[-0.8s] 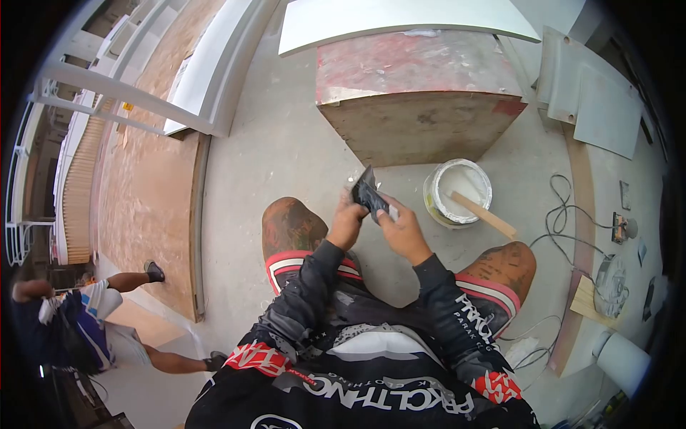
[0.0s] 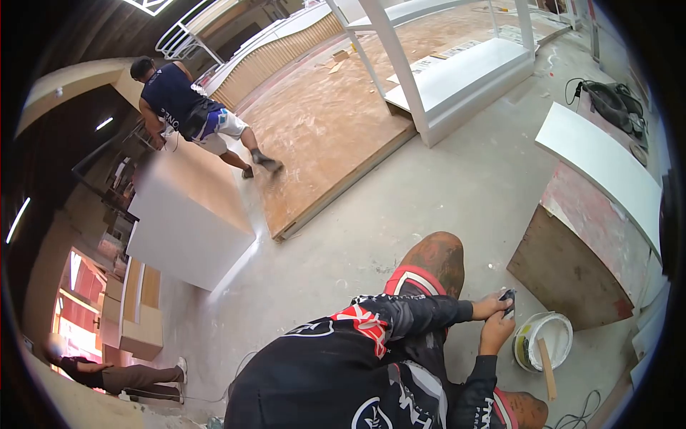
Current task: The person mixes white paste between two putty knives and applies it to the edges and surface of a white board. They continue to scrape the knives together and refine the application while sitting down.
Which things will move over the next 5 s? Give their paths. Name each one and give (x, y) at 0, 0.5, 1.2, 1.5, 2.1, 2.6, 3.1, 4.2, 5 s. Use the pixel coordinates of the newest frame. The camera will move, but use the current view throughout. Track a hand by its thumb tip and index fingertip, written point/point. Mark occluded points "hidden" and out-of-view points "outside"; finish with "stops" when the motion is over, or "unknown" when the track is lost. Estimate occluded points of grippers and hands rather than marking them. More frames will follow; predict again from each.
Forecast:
wide metal putty knife: (508, 299) (517, 296) (532, 302) (531, 315) (498, 263) (489, 264) (500, 264) (509, 291) (510, 308)
gray putty knife blade: hidden hidden hidden hidden (533, 304) (520, 308) (515, 292) (507, 307) hidden
left hand: (512, 300)/(512, 301) (514, 298)/(513, 290) (505, 320)/(528, 314) (509, 286)/(521, 273) (496, 274)/(489, 274) (482, 255)/(483, 253) (495, 259)/(495, 262) (516, 288)/(518, 281) (517, 279)/(509, 294)
right hand: (502, 307)/(504, 301) (512, 304)/(511, 303) (522, 316)/(518, 317) (520, 319)/(512, 317) (525, 316)/(539, 312) (518, 309)/(522, 306) (508, 306)/(517, 295) (505, 307)/(510, 300) (523, 306)/(523, 302)

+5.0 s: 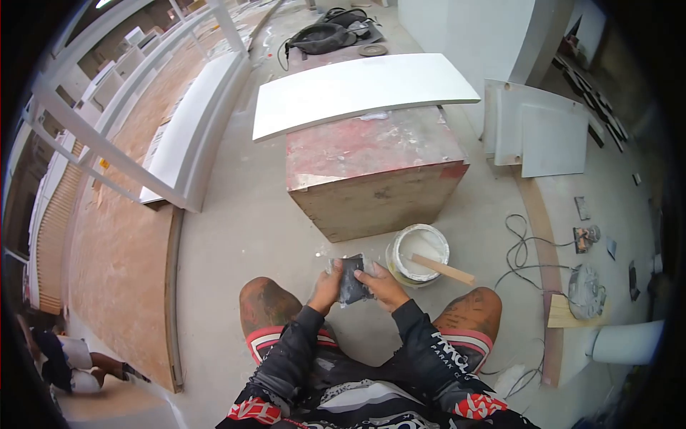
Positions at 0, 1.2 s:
wide metal putty knife: (353, 279) (381, 298)
left hand: (333, 257)/(343, 268) outside/(382, 405)
right hand: (359, 269)/(359, 263) (393, 295)/(393, 284)

